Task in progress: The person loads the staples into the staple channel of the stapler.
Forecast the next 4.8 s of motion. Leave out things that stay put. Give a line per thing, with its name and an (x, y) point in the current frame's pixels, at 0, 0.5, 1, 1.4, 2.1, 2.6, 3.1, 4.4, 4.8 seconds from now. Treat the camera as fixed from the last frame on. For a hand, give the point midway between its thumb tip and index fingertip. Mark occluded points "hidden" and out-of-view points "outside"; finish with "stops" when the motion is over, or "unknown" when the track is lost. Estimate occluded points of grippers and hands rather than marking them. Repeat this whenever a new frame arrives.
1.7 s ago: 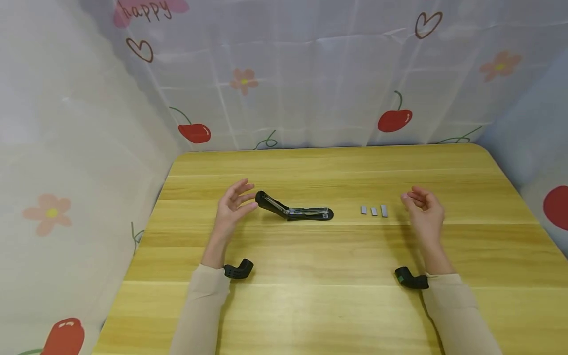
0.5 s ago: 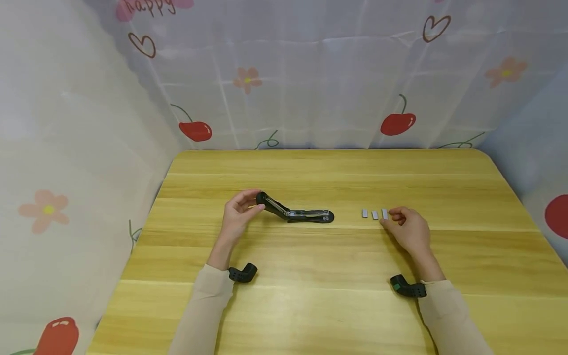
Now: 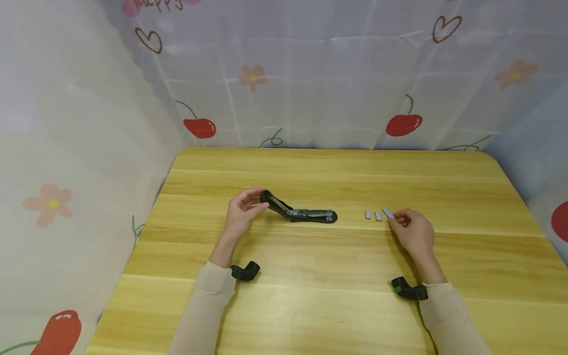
long silver staple strip: (388, 213) (392, 210) (390, 205) (370, 200) (332, 205) (323, 210) (321, 211) (314, 211) (311, 211)
right hand: (395, 218) (400, 214) (398, 208) (380, 203) (340, 207) (330, 210) (329, 212) (321, 212) (317, 212)

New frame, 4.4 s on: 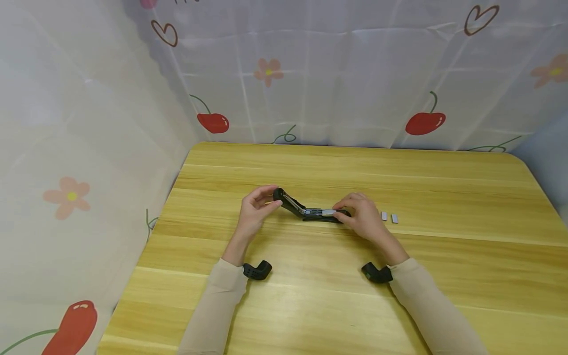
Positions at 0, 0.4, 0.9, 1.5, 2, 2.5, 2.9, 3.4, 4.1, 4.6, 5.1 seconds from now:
right hand: (335, 212) (331, 213) (327, 213) (327, 213) (334, 210) (376, 206) (402, 209) (399, 218) (399, 220) (402, 219) (406, 214)

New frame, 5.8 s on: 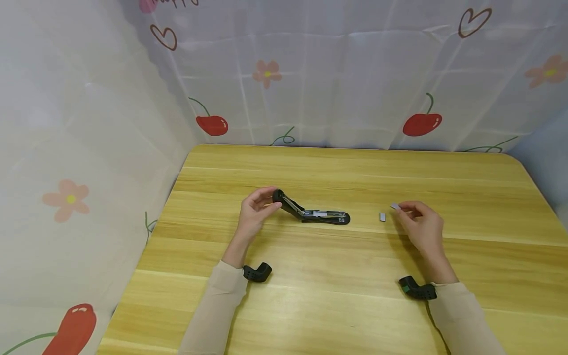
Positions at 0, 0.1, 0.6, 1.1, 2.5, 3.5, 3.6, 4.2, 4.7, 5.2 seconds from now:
short silver staple strip: (395, 207) (393, 205) (372, 201) (348, 208) (336, 213) (330, 213) stops
right hand: (400, 207) (398, 206) (379, 203) (353, 208) (341, 213) (334, 213) (333, 214) (332, 214) (336, 214) (370, 212)

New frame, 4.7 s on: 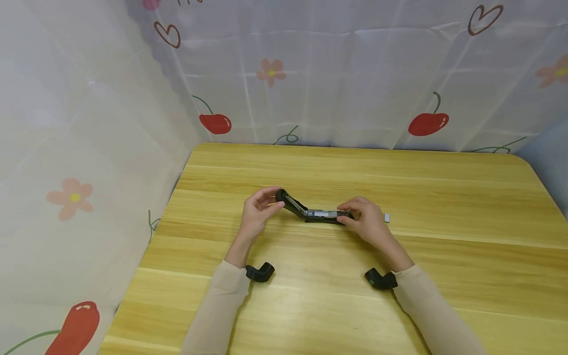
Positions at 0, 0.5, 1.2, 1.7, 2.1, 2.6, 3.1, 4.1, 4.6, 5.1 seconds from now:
short silver staple strip: (387, 217) (387, 217) (387, 217) (387, 216) (385, 214) (384, 211) (355, 208) (342, 212) stops
right hand: (340, 214) (374, 213) (388, 218) (390, 219) (391, 217) (389, 213) (362, 210) (347, 214) stops

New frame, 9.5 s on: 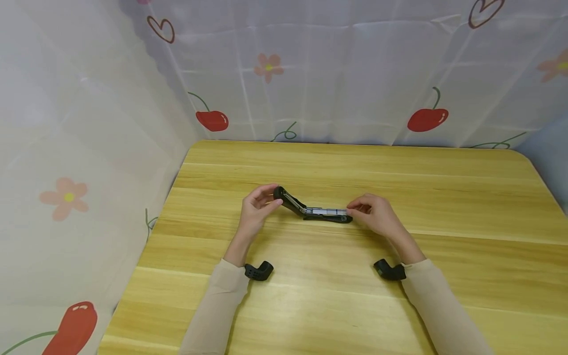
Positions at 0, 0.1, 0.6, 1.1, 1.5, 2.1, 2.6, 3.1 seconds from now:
black stapler: (311, 212) (311, 212) (311, 212) (312, 212) (312, 211) (320, 209) (326, 208) (330, 211)
left hand: (282, 194) (282, 194) (282, 194) (282, 193) (286, 193) (317, 192) (341, 198) (351, 208)

